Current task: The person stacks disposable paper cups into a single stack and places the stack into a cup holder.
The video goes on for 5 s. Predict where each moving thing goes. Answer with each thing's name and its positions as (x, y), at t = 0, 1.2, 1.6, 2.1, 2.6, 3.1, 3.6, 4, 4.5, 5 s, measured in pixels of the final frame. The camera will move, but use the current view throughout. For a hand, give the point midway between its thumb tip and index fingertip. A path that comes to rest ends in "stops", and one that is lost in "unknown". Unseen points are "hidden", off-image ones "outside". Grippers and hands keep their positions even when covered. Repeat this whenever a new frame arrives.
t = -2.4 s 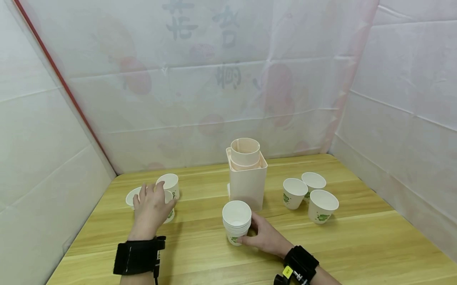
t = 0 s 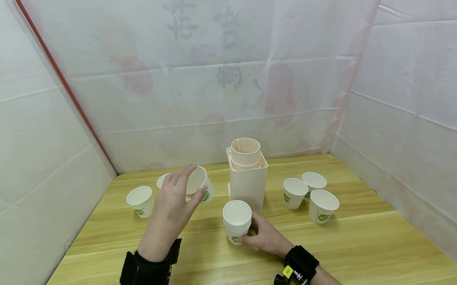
white paper cup with green print: (200, 184) (241, 205) (242, 210) (242, 215) (239, 215) stops
left hand: (202, 179) (247, 206) (248, 213) (248, 217) (245, 212) (202, 180) (155, 179) (144, 189) (147, 193) (147, 193)

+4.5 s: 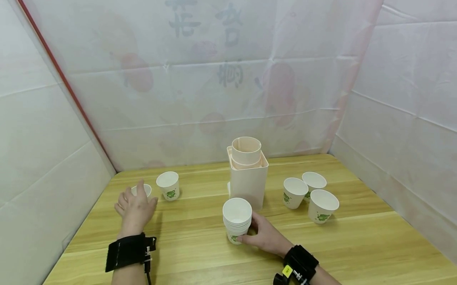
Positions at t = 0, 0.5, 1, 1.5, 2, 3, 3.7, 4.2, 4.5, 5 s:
white paper cup with green print: (143, 196) (146, 198) (145, 193) (149, 178) (174, 176) (231, 194) (240, 202) (239, 208) (240, 213) (239, 213)
left hand: (147, 191) (146, 192) (143, 186) (150, 174) (177, 171) (235, 190) (245, 200) (245, 207) (246, 213) (245, 213)

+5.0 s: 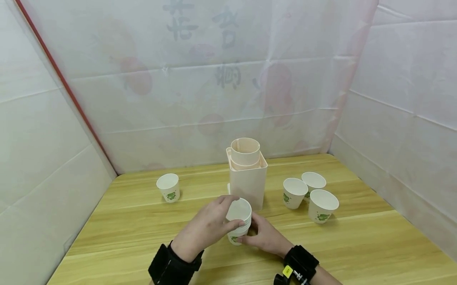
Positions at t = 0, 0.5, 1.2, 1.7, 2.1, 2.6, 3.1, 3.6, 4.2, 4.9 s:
white paper cup with green print: (169, 188) (169, 188) (169, 188) (168, 185) (169, 185) (172, 184) (178, 180) (186, 175) (205, 180) (226, 190)
left hand: (244, 213) (220, 190) (175, 174) (164, 177) (167, 178) (172, 178) (179, 172) (189, 167) (209, 169) (233, 183)

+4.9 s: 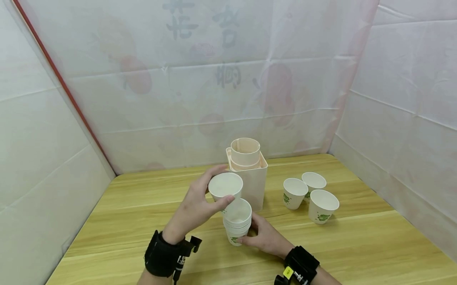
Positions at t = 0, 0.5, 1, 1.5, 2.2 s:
white paper cup with green print: (226, 192) (230, 195) (235, 200) (237, 209) (237, 213)
left hand: (233, 184) (236, 187) (243, 193) (246, 209) (243, 216)

